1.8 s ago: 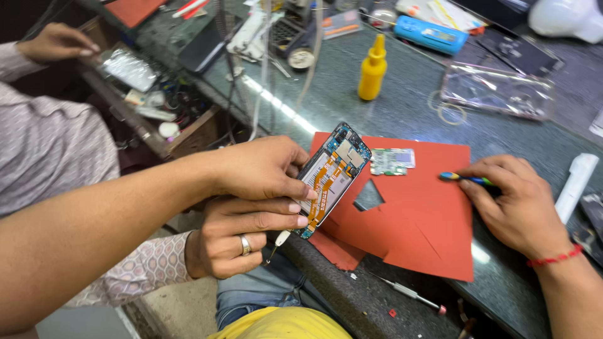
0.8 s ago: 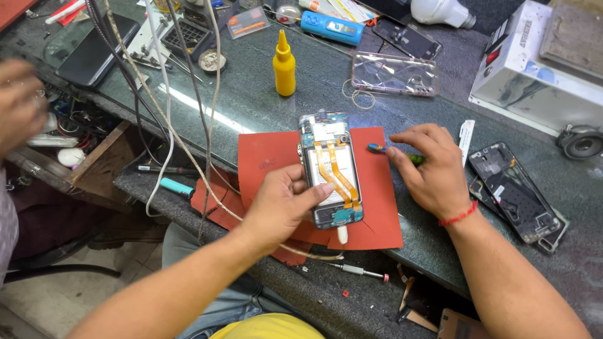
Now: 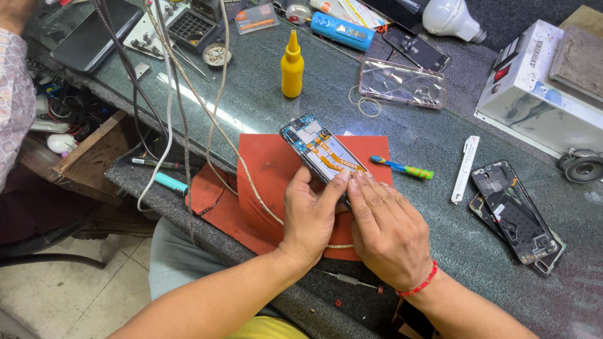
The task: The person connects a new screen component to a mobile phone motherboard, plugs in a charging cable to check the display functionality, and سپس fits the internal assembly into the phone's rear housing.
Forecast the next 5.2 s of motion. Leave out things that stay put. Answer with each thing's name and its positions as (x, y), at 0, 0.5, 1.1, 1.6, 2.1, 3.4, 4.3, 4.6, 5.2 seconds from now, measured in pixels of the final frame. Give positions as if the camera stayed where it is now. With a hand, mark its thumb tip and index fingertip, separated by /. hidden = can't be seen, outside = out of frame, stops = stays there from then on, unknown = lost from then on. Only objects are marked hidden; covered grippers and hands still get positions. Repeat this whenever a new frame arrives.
opened smartphone with black screen: (325, 156) (319, 160) (342, 155) (337, 164) (361, 150) (369, 147) (395, 127) (398, 127) (393, 135)
red work mat with diamond cutout: (276, 182) (276, 182) (276, 182) (276, 182) (276, 182) (276, 182) (276, 182) (326, 200) (321, 201)
small green circuit board: (326, 155) (326, 155) (326, 155) (326, 155) (326, 155) (326, 155) (326, 155) (321, 160) (328, 130)
white charging cable: (259, 200) (261, 199) (305, 229) (286, 244) (290, 245) (291, 235) (293, 238) (288, 234) (272, 227)
left hand: (342, 174)/(338, 166) (342, 178)/(336, 168) (300, 142)/(289, 128) (317, 133)/(317, 127) (340, 146)/(349, 129) (344, 159)/(350, 135) (309, 145)/(321, 134) (323, 177)/(321, 147) (265, 194)/(243, 155)
right hand: (360, 209)/(354, 177) (364, 208)/(353, 178) (383, 189)/(372, 169) (366, 204)/(354, 183) (368, 193)/(363, 173) (372, 191)/(368, 167) (386, 182)/(386, 155) (388, 176)/(389, 151) (388, 182)/(388, 158)

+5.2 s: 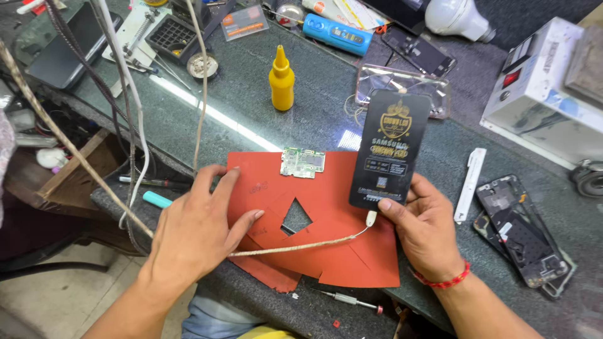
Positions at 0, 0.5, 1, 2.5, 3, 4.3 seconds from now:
opened smartphone with black screen: (389, 151) (391, 154) (373, 157) (373, 165) stops
red work mat with diamond cutout: (316, 217) (313, 203) (323, 218) stops
white charging cable: (264, 251) (276, 238) (298, 235) (287, 247) (291, 248) (292, 251)
left hand: (255, 217)/(231, 175) (274, 164)/(272, 127) (361, 146)/(370, 137) (359, 168)/(367, 156) (352, 159)/(364, 156) (346, 153)/(363, 163)
right hand: (384, 202)/(383, 175) (384, 206)/(384, 179) (380, 209)/(376, 175) (396, 200)/(381, 179) (391, 201)/(377, 178) (383, 216)/(378, 184)

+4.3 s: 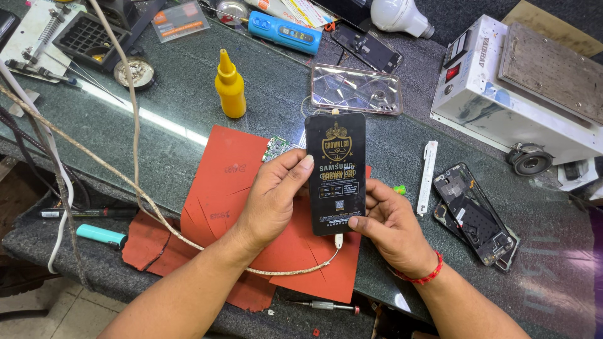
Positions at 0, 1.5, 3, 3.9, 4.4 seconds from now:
right hand: (350, 221)/(343, 188) (361, 215)/(344, 189) (373, 196)/(347, 189) (348, 221)/(340, 188) (349, 222)/(340, 188)

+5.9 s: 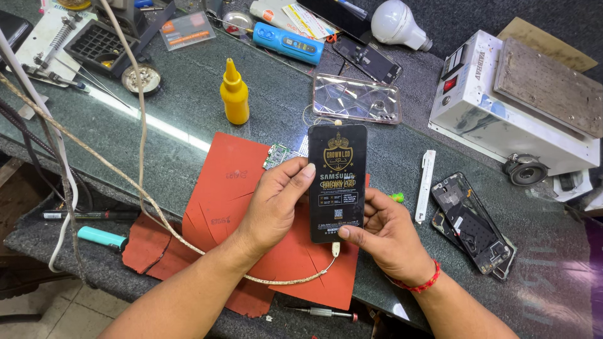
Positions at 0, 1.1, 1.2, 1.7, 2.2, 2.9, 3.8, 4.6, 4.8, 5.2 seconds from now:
opened smartphone with black screen: (337, 184) (338, 175) (338, 175) (341, 176) (341, 175) (342, 167) (339, 181) stops
white charging cable: (257, 281) (229, 267) (228, 267) (230, 270) (229, 269) (202, 254) (245, 285) stops
left hand: (310, 168)/(328, 179) outside outside unknown

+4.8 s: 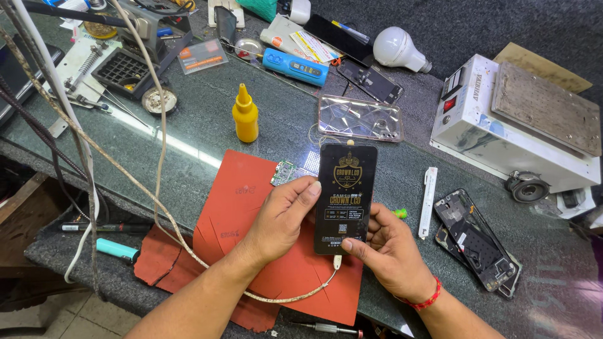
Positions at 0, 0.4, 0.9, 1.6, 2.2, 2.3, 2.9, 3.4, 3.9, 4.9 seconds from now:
white charging cable: (258, 298) (258, 295) (257, 295) (258, 296) (258, 296) (257, 295) (257, 295) (266, 296) (284, 280) (255, 300)
left hand: (317, 185)/(331, 201) (315, 184)/(330, 200) (315, 185)/(330, 201) (316, 185)/(326, 203) (316, 184)/(329, 202) (315, 185)/(329, 199) (316, 186)/(328, 201) (321, 195)/(331, 207) (320, 183)/(332, 194) (335, 213)/(335, 191)
right hand: (346, 243)/(346, 213) (345, 241)/(344, 210) (344, 241)/(343, 209) (344, 242)/(342, 208) (344, 242)/(342, 208) (343, 242)/(343, 209) (366, 236)/(347, 212) (374, 213)/(348, 211) (357, 232)/(346, 208) (350, 237)/(346, 210)

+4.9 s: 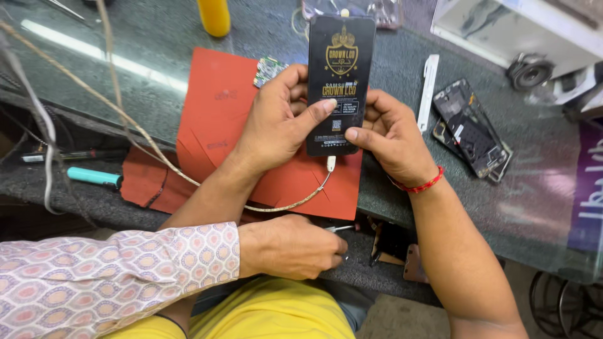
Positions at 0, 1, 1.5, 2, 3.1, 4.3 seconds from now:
opened smartphone with black screen: (339, 87) (334, 82) (343, 86) (345, 96) (340, 103) (340, 103)
white charging cable: (254, 208) (255, 205) (261, 186) (255, 195) (239, 196) (241, 193)
left hand: (331, 104)/(329, 77) (325, 97)/(325, 71) (336, 104)/(335, 78) (328, 105)/(336, 87) (312, 97)/(329, 80) (313, 96)/(330, 83)
right hand: (350, 132)/(344, 100) (375, 129)/(387, 107) (357, 140)/(366, 103) (354, 152)/(366, 105) stops

